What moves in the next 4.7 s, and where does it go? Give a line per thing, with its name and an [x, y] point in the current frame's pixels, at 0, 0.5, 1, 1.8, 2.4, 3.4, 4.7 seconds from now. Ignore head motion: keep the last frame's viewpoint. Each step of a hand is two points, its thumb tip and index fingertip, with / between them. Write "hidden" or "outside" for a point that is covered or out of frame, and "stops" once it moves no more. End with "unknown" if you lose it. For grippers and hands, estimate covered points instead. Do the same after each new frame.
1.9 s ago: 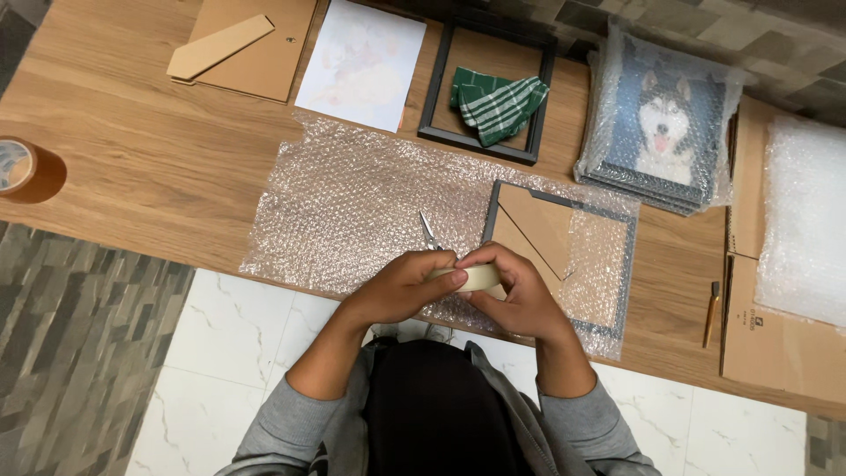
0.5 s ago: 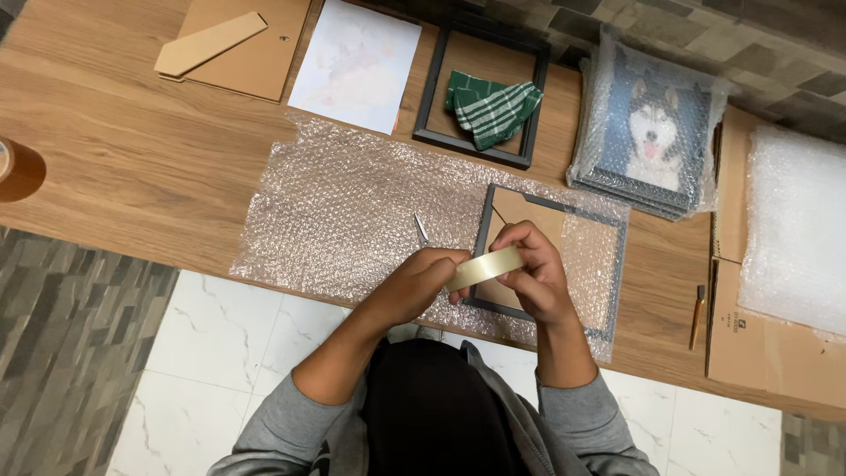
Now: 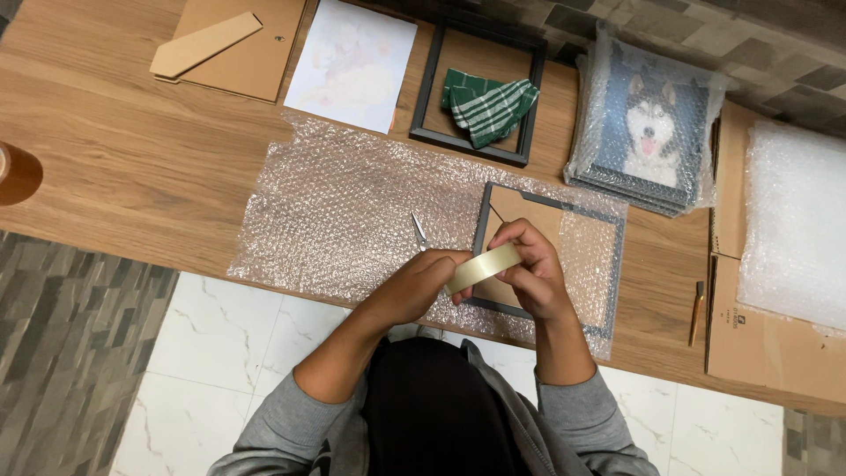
clear tape roll: [482, 268] [484, 267] [486, 267] [485, 266] [454, 250] [411, 234] [397, 245]
left hand: [452, 274]/[476, 291] [455, 272]/[479, 293] [459, 272]/[484, 290] [461, 272]/[483, 287] [460, 287]/[480, 270] [429, 270]/[437, 246] [419, 261]/[419, 251]
right hand: [499, 272]/[497, 244] [501, 270]/[498, 243] [503, 269]/[501, 242] [501, 269]/[498, 242] [495, 262]/[499, 208] [444, 248]/[443, 243] [427, 239]/[429, 239]

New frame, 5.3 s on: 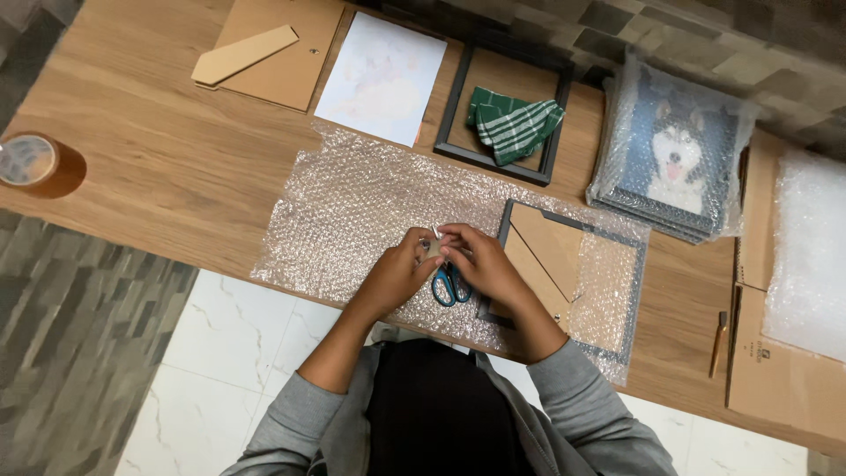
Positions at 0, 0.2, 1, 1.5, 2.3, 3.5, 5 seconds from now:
left hand: [438, 265]/[433, 239] [439, 259]/[434, 237] [437, 254]/[430, 228] [441, 252]/[438, 235] [430, 263]/[431, 233] [446, 259]/[433, 226] [419, 240]/[412, 207]
right hand: [444, 249]/[442, 231] [442, 245]/[442, 236] [438, 240]/[438, 234] [443, 237]/[447, 233] [439, 235]/[440, 229] [442, 216]/[443, 222] [449, 278]/[446, 263]

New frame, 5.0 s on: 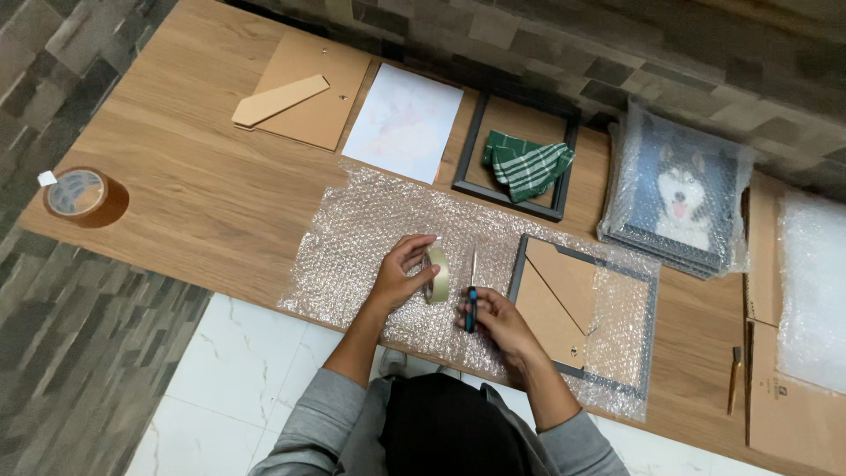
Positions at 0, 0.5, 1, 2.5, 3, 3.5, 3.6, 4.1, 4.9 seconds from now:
blue-handled scissors: [472, 288] [460, 277] [456, 275] [468, 249] [466, 245] [466, 244] [466, 244] [472, 265] [471, 285]
piece of clear tape: hidden hidden hidden hidden hidden hidden hidden [433, 228] [447, 179]
left hand: [441, 271]/[434, 240] [442, 271]/[440, 239] [440, 269]/[439, 233] [440, 276]/[429, 220] [438, 277]/[426, 218] [437, 275]/[425, 216] [438, 276]/[426, 216] [437, 278]/[420, 209] [453, 182]/[445, 167]
right hand: [468, 308]/[464, 294] [435, 286]/[451, 273] [436, 284]/[450, 274] [476, 273]/[472, 245] [474, 272]/[472, 246] [475, 272]/[473, 245] [476, 272]/[473, 246] [456, 292]/[462, 255] [443, 295]/[460, 281]

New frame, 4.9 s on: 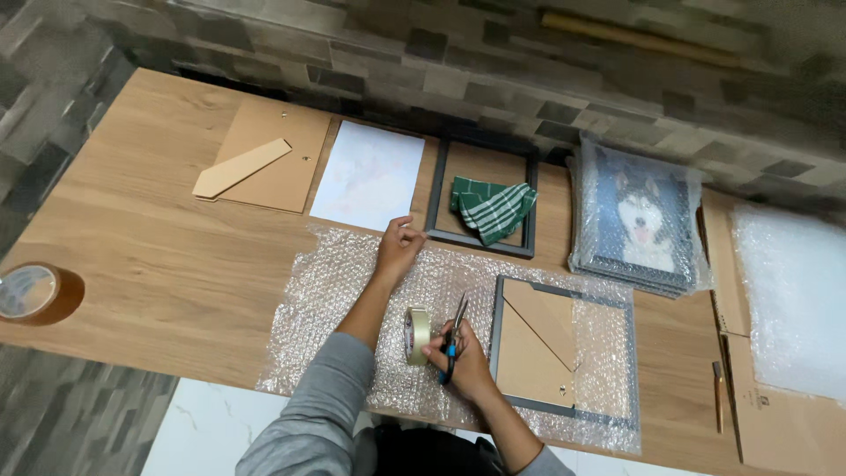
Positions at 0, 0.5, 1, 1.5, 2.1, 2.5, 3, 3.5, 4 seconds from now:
left hand: [424, 234]/[414, 219] [424, 231]/[415, 213] [426, 234]/[416, 212] [427, 235]/[409, 212] [424, 224]/[412, 201] [425, 225]/[413, 199] [427, 226]/[412, 194] [423, 225]/[403, 198] [407, 314]/[409, 292]

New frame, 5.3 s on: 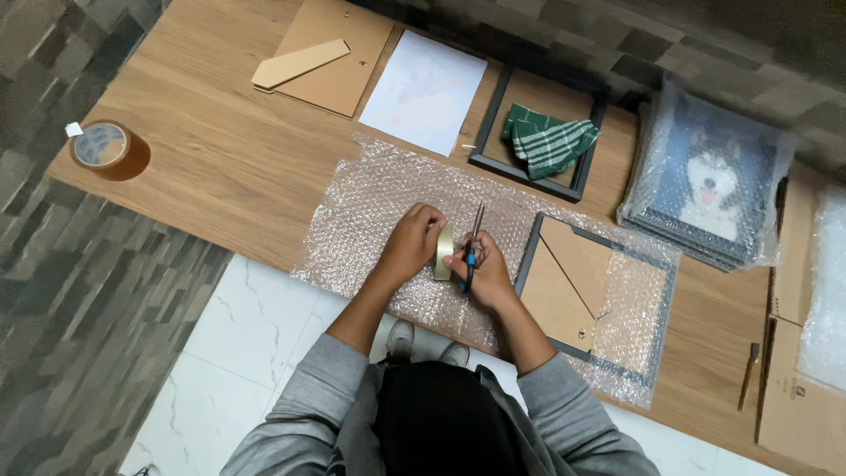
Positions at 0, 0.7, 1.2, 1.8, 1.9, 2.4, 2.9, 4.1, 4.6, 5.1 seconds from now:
blue-handled scissors: [472, 247] [476, 242] [493, 241] [495, 228] [490, 225] [481, 223] [480, 222] [487, 246] [471, 260] [469, 269]
piece of clear tape: hidden hidden hidden hidden hidden hidden hidden [442, 199] [450, 185] [465, 121]
left hand: [442, 225]/[442, 224] [443, 214]/[441, 211] [448, 243]/[442, 207] [451, 242]/[448, 207] [451, 242]/[449, 205] [452, 241]/[449, 205] [452, 242]/[449, 206] [449, 248]/[444, 197] [457, 228]/[453, 179] [475, 122]/[474, 124]
right hand: [445, 261]/[463, 243] [447, 253]/[464, 239] [480, 256]/[492, 235] [497, 256]/[500, 222] [492, 255]/[493, 223] [481, 253]/[483, 223] [482, 252]/[482, 222] [464, 262]/[483, 235] [445, 266]/[464, 248] [446, 276]/[459, 260]

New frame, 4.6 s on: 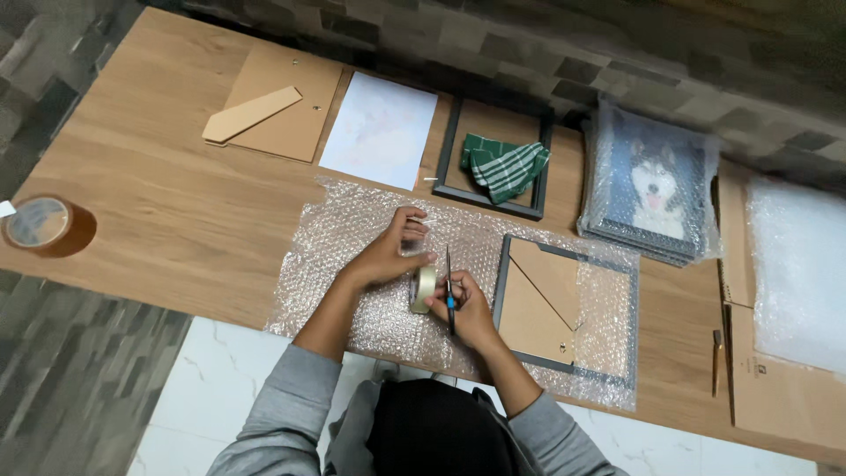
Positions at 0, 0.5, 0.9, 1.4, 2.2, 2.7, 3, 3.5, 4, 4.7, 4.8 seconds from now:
blue-handled scissors: [449, 291] [449, 300] [449, 294] [450, 284] [449, 282] [449, 282] [450, 284] [454, 283] [449, 285] [453, 274] [454, 273]
piece of clear tape: [420, 222] [426, 156] [429, 160] [430, 161] [433, 160] [432, 157] hidden hidden hidden hidden hidden
left hand: [433, 264]/[422, 215] [436, 156]/[435, 159] [439, 160]/[438, 158] [439, 162]/[435, 159] [441, 163]/[435, 159] [443, 160]/[428, 147] [428, 147]/[418, 138] [415, 260]/[414, 242] [419, 269]/[421, 261] [421, 260]/[420, 257] [420, 260]/[419, 257]

